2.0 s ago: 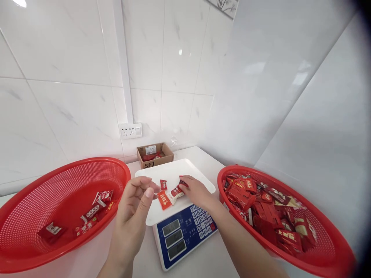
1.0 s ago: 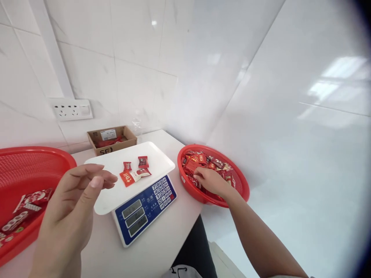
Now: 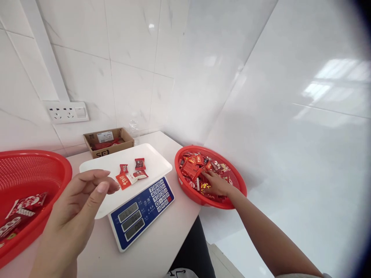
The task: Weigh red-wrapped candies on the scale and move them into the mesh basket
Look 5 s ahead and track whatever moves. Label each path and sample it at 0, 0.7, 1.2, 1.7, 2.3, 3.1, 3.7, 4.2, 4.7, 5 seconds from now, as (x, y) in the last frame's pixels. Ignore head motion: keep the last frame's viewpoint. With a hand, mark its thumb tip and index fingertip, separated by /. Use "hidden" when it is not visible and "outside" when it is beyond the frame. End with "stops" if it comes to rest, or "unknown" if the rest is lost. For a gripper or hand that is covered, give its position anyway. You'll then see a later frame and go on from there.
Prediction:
large red packet with cartoon figure: hidden hidden (166, 179) (111, 166) (110, 175) (102, 183) (102, 183) (102, 183) (103, 190) (105, 193)
large red packet with gold characters: (206, 186) (208, 175) (183, 172) (161, 183) (160, 184) (69, 166) (79, 168) (83, 169) (87, 168) (105, 171)
left hand: (107, 178)/(105, 176) (109, 181)/(107, 180) (146, 197)/(142, 170) (110, 174)/(109, 166) (123, 191)/(123, 180) (58, 166)/(67, 162) (69, 167)/(75, 157) (73, 167)/(80, 160) (77, 167)/(83, 161) (98, 168)/(103, 165)
right hand: (205, 192)/(202, 172) (209, 170)/(204, 165) (189, 164)/(185, 152) (164, 174)/(164, 165) (165, 175)/(164, 168) (121, 186)/(123, 175) (126, 178)/(126, 169) (133, 171)/(133, 166) (104, 203)/(105, 190) (122, 174)/(115, 166)

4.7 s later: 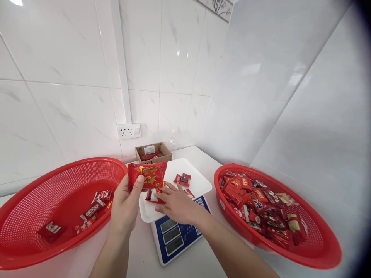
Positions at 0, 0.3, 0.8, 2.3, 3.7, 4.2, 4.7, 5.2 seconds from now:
large red packet with gold characters: (148, 175) (158, 180) (173, 170) (168, 178) stops
white and red candy packet: (189, 193) (189, 193) (189, 193) (189, 193) (180, 193) (181, 196) (184, 200) (183, 192)
left hand: (143, 174)/(144, 169) (154, 177)/(154, 174) (158, 181)/(157, 177) (162, 198)/(163, 193) (168, 206)/(172, 199) (168, 202)/(170, 200) (161, 199)/(166, 193) (168, 202)/(168, 191)
right hand: (153, 208)/(152, 196) (172, 185)/(163, 176) (178, 172)/(175, 169) (186, 181)/(180, 174) (180, 184)/(178, 178) (180, 194)/(176, 186) (173, 203)/(170, 193) (183, 191)/(183, 184)

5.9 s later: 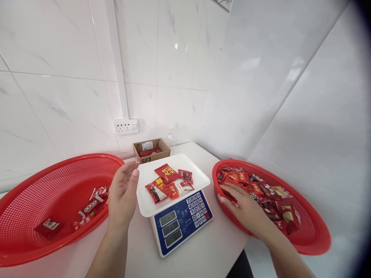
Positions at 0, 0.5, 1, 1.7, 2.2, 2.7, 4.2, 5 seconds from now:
large red packet with cartoon figure: (157, 190) (157, 190) (161, 188) (161, 186) (148, 168) (140, 173) (142, 178) (163, 187)
large red packet with gold characters: (167, 173) (167, 173) (167, 173) (167, 173) (167, 173) (167, 173) (163, 179) (167, 173)
left hand: (137, 169)/(136, 164) (133, 167)/(133, 163) (166, 194)/(164, 185) (161, 196)/(164, 186) (143, 172)/(143, 172) (127, 173)/(134, 159) (128, 172)/(136, 162) (151, 173)/(153, 179)
right hand: (222, 195)/(220, 187) (247, 215)/(243, 207) (246, 213)/(242, 211) (246, 212)/(242, 213) (248, 212)/(247, 216) (193, 190)/(188, 182) (171, 172)/(170, 174) (183, 200)/(174, 180)

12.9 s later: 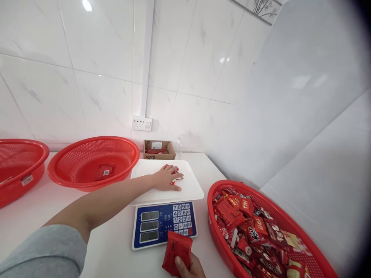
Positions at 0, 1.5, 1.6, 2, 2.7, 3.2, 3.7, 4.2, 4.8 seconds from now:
large red packet with cartoon figure: hidden hidden (176, 255) (177, 237) (162, 206) (167, 206) (164, 208) (161, 209) (159, 218)
dark red square candy: (174, 170) (103, 157) stops
left hand: (181, 190)/(183, 176) (127, 174)/(128, 168) (138, 183)/(140, 178) (178, 213)/(172, 227) (164, 213)/(171, 223) (147, 190)/(162, 186) (158, 205)/(161, 192) (158, 204)/(154, 207) (158, 224)/(167, 221)

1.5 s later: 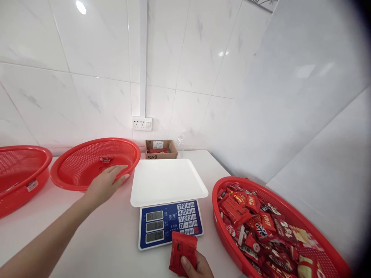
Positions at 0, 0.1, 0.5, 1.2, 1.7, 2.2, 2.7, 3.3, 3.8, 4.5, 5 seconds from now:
large red packet with cartoon figure: hidden (183, 255) (182, 237) (165, 206) (171, 206) (168, 209) (165, 210) (163, 220) (157, 225) (158, 207) (167, 184)
left hand: (129, 175)/(130, 169) (141, 184)/(143, 178) (183, 213)/(177, 227) (168, 214)/(176, 223) (149, 191)/(165, 186) (161, 206)/(164, 192) (162, 205)/(158, 208) (162, 226)/(172, 222) (157, 221)/(169, 215) (161, 205)/(166, 198) (131, 170)/(124, 152)

